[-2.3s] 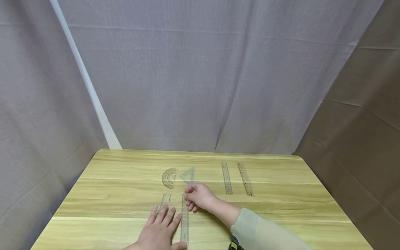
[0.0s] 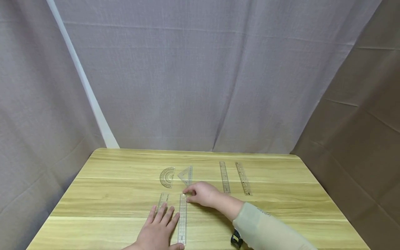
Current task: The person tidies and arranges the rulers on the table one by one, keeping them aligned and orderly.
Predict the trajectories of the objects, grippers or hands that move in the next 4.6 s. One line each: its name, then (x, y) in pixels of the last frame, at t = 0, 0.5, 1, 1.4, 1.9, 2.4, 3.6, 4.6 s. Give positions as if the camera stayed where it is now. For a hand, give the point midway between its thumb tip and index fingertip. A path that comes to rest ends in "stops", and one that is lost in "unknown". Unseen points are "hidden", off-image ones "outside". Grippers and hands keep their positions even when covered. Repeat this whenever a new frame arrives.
right hand: (191, 196) (192, 194) (200, 192) (212, 196) (229, 196) (236, 195) (240, 185) (241, 175)

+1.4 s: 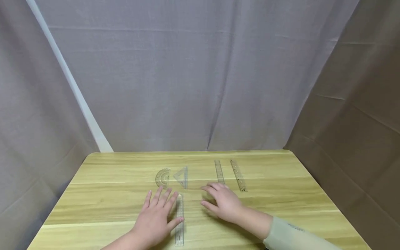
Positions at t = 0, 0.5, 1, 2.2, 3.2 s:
left hand: (187, 204) (186, 201) (184, 199) (196, 188) (207, 182)
right hand: (208, 194) (224, 193) (231, 192) (235, 183) (235, 172)

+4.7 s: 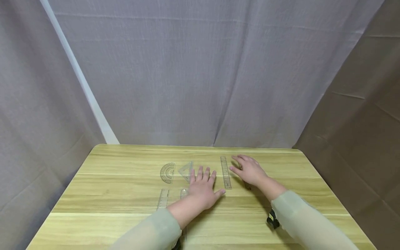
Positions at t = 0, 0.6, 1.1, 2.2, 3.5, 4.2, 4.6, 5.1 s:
right hand: (237, 161) (235, 158) (231, 157) (230, 157) (231, 153) stops

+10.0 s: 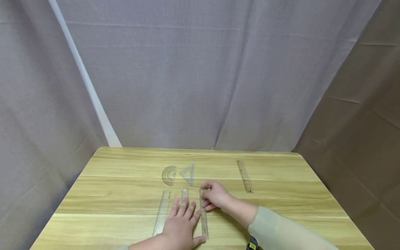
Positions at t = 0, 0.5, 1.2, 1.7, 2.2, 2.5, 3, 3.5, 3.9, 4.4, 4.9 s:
right hand: (208, 190) (208, 191) (209, 192) (210, 192) (211, 191) (212, 193) (212, 193) (212, 193) (212, 193) (214, 190) (223, 185)

